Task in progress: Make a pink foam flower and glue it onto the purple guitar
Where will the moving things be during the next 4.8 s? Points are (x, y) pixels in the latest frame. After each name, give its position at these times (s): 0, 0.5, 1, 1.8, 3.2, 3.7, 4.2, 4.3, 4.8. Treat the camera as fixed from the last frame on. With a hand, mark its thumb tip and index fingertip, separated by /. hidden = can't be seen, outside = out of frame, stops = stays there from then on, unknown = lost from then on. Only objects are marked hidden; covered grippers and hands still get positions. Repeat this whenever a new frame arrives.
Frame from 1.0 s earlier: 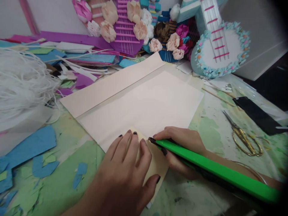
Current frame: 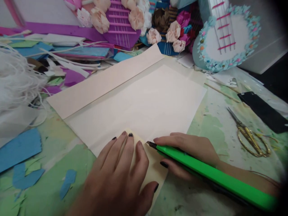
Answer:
green utility knife: (202, 169) (200, 169) (201, 171) (201, 172) (212, 184) (218, 190) (226, 192) (227, 193) (230, 196)
left hand: (149, 182)/(145, 150) (151, 180)/(146, 149) (152, 181)/(146, 149) (152, 179)/(146, 150) (154, 189)/(151, 153) (152, 183)/(150, 157) stops
right hand: (163, 158)/(155, 144) (163, 157)/(154, 144) (164, 158)/(154, 146) (166, 159)/(156, 148) (168, 163)/(158, 150) (171, 164)/(160, 154) (175, 164)/(164, 155) (177, 164)/(165, 156) (177, 167)/(166, 156)

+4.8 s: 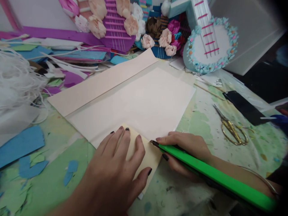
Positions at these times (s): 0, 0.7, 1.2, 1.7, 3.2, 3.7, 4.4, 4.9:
green utility knife: (206, 169) (209, 170) (210, 171) (211, 173) (213, 174) (213, 174) (215, 174) (216, 173)
left hand: (146, 168)/(145, 147) (147, 167)/(150, 144) (148, 169)/(152, 144) stops
right hand: (167, 153)/(157, 144) (170, 155)/(160, 147) (173, 156)/(162, 146) (173, 157)/(162, 148) (173, 155)/(163, 147) (174, 157)/(163, 147) (177, 158)/(165, 150) (177, 159)/(166, 151)

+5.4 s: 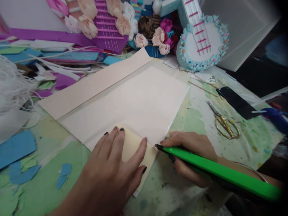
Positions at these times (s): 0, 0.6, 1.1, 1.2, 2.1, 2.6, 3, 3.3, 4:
green utility knife: (209, 168) (211, 170) (210, 170) (210, 170) (211, 169) (212, 170) (212, 169) (212, 170) (207, 153)
left hand: (135, 166)/(146, 143) (139, 164)/(147, 142) (139, 165)/(147, 143) (139, 165)/(148, 143) (138, 166)/(147, 143) (138, 165)/(147, 143) (136, 166)/(146, 144) (136, 166)/(146, 145) (142, 164)/(146, 140)

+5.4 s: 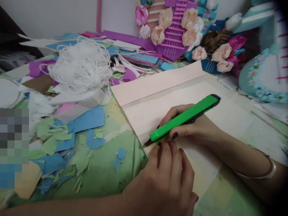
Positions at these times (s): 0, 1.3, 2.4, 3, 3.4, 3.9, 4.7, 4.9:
green utility knife: (182, 119) (184, 119) (188, 121) (189, 120) (189, 120) (189, 122) (187, 121) (187, 121)
right hand: (171, 133)/(165, 124) (177, 121)/(168, 122) (178, 125)/(171, 124) (180, 124)/(171, 124) (179, 125)/(171, 124) (177, 129)/(170, 126) (177, 126)/(170, 125) (176, 126)/(169, 124)

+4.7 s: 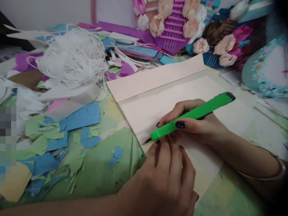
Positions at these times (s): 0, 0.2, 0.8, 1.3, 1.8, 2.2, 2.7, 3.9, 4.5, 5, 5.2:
green utility knife: (189, 117) (189, 116) (193, 109) (187, 109) (188, 109) (188, 111) (189, 110) (191, 109) (192, 111) (195, 103) (207, 104)
right hand: (178, 123)/(170, 121) (177, 122)/(169, 121) (175, 124)/(168, 115) (169, 133)/(168, 120) (168, 132)/(170, 120) (166, 135)/(169, 122) (168, 133)/(170, 121) (171, 130)/(173, 120) (170, 134)/(173, 121) (177, 121)/(174, 113) (177, 125)/(177, 108)

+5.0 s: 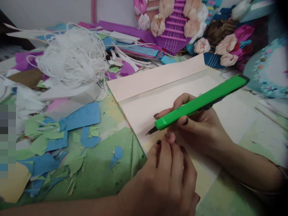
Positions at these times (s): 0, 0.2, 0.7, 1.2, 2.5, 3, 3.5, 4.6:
green utility knife: (197, 104) (209, 105) (197, 110) (200, 114) (197, 116) (199, 116) (198, 116) (200, 115)
right hand: (178, 122)/(176, 113) (179, 126)/(179, 108) (171, 127)/(157, 115) (173, 114)/(171, 128) (169, 117)/(173, 130) (169, 118)/(173, 130) (168, 119)/(173, 129) (171, 117)/(175, 128)

